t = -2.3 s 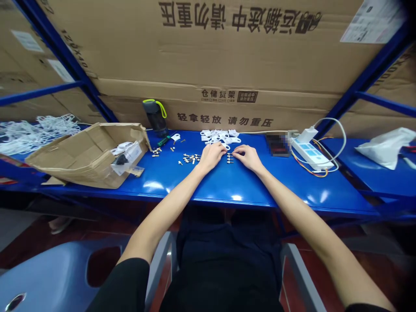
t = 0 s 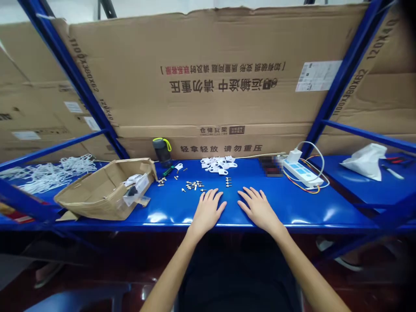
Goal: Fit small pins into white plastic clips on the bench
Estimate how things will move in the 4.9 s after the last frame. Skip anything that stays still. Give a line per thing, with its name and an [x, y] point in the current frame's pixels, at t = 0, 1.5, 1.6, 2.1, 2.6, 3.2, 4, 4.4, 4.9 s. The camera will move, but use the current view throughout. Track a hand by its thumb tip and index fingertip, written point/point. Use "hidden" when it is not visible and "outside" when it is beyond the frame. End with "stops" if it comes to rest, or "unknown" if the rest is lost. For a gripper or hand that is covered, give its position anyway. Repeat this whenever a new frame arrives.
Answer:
left hand: [225, 201]/[223, 193] [225, 201]/[223, 193] [224, 198]/[223, 193] [227, 186]/[227, 186] [228, 188]/[228, 189] [227, 190]/[228, 191] [223, 189]/[224, 191] [225, 188]/[224, 187] [226, 185]/[226, 188]
right hand: [239, 202]/[238, 192] [238, 200]/[237, 191] [237, 197]/[236, 187] [228, 188]/[225, 184] [229, 186]/[226, 187] [230, 186]/[226, 186] [236, 186]/[232, 187] [228, 185]/[224, 186] [229, 185]/[226, 186]

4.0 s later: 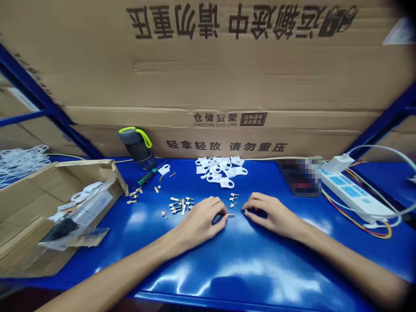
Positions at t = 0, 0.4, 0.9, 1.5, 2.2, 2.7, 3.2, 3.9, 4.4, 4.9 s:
small brass pin with white cap: [233, 204] [233, 204] [233, 208] [232, 212] [235, 214] [235, 211] [227, 212] hidden hidden hidden
left hand: [227, 216]/[227, 218] [229, 214]/[228, 210] [231, 209]/[231, 211] [235, 217]/[232, 213] [233, 214]/[234, 214] [234, 212]/[232, 212] [224, 210]/[221, 207] [212, 189]/[212, 190] [232, 198]/[231, 195] [234, 199]/[232, 198]
right hand: [247, 213]/[241, 212] [234, 209]/[228, 208] [236, 210]/[231, 208] [235, 214]/[234, 211] [239, 218]/[235, 216] [244, 214]/[241, 212] [251, 204]/[247, 200] [248, 187]/[244, 185] [234, 199]/[231, 194] [233, 200]/[232, 199]

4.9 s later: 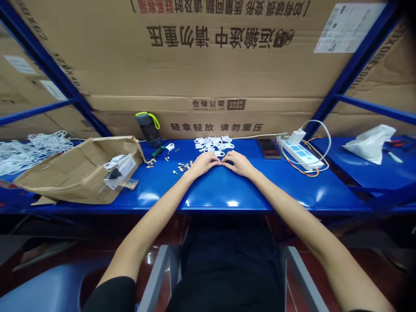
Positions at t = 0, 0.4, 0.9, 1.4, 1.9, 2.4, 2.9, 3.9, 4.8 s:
left hand: [222, 163]/[221, 164] [222, 161]/[221, 163] [205, 157]/[204, 158] [222, 163]/[221, 164] [220, 159]/[218, 161] [196, 155]/[195, 155] [188, 172]/[181, 161] [204, 177]/[201, 162] [226, 170]/[224, 170]
right hand: [222, 164]/[221, 164] [222, 163]/[221, 163] [235, 160]/[234, 159] [222, 163]/[222, 163] [226, 159]/[226, 161] [237, 156]/[236, 157] [228, 161]/[225, 161] [201, 171]/[199, 171] [226, 167]/[225, 168]

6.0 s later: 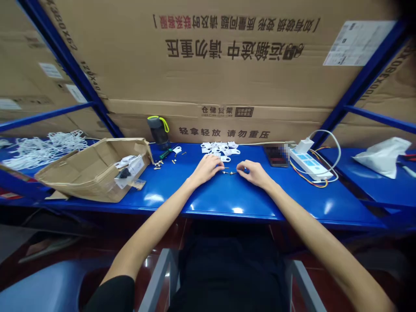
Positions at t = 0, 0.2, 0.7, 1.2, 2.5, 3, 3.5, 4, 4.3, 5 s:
left hand: [225, 168]/[223, 169] [214, 161]/[213, 163] [232, 175]/[230, 175] [231, 171]/[230, 172] [227, 174]/[226, 175] [223, 171]/[222, 172] [208, 164]/[207, 164] [226, 171]/[225, 173] stops
right hand: [238, 170]/[237, 171] [243, 166]/[240, 166] [231, 174]/[229, 175] [232, 173]/[227, 173] [227, 175]/[224, 176] [231, 176]/[232, 178] [239, 167]/[237, 168] [229, 175]/[226, 173] [228, 173]/[227, 175] [231, 174]/[230, 176]

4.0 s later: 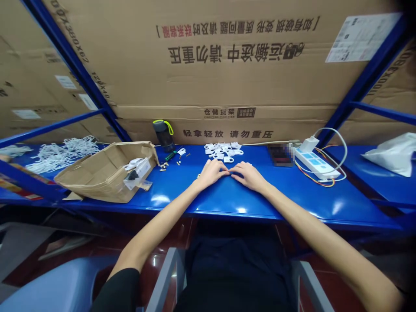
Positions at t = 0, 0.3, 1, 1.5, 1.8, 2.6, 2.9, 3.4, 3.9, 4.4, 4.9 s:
left hand: [229, 172]/[228, 173] [230, 173]/[229, 174] [229, 174]/[228, 175] [208, 165]/[208, 166] [211, 173]/[209, 175] [230, 172]/[230, 174] [229, 174]/[228, 175] [234, 172]/[233, 175] [232, 172]/[231, 173] [231, 169]/[230, 171] [219, 168]/[219, 168]
right hand: [232, 175]/[229, 173] [231, 174]/[230, 176] [234, 174]/[233, 176] [243, 169]/[238, 168] [241, 170]/[236, 170] [232, 177]/[230, 176] [235, 173]/[231, 173] [233, 173]/[232, 174] [233, 174]/[229, 174] [234, 172]/[230, 172] [231, 177]/[227, 175]

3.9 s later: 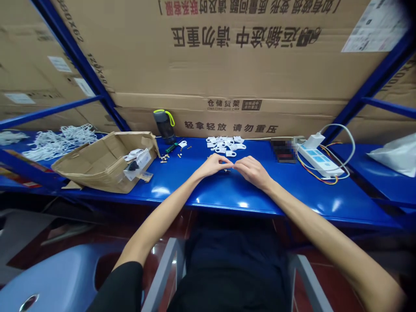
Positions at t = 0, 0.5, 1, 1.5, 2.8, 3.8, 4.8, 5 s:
left hand: [235, 166]/[233, 167] [234, 163]/[233, 165] [221, 161]/[221, 162] [229, 171]/[229, 171] [207, 163]/[205, 165] [233, 170]/[232, 169] [214, 161]/[213, 162] [215, 164]/[214, 165]
right hand: [236, 168]/[231, 169] [237, 166]/[232, 166] [233, 171]/[229, 169] [230, 172]/[228, 175] [244, 164]/[240, 165] [234, 167]/[232, 170] [226, 162]/[222, 161] [233, 165]/[229, 165]

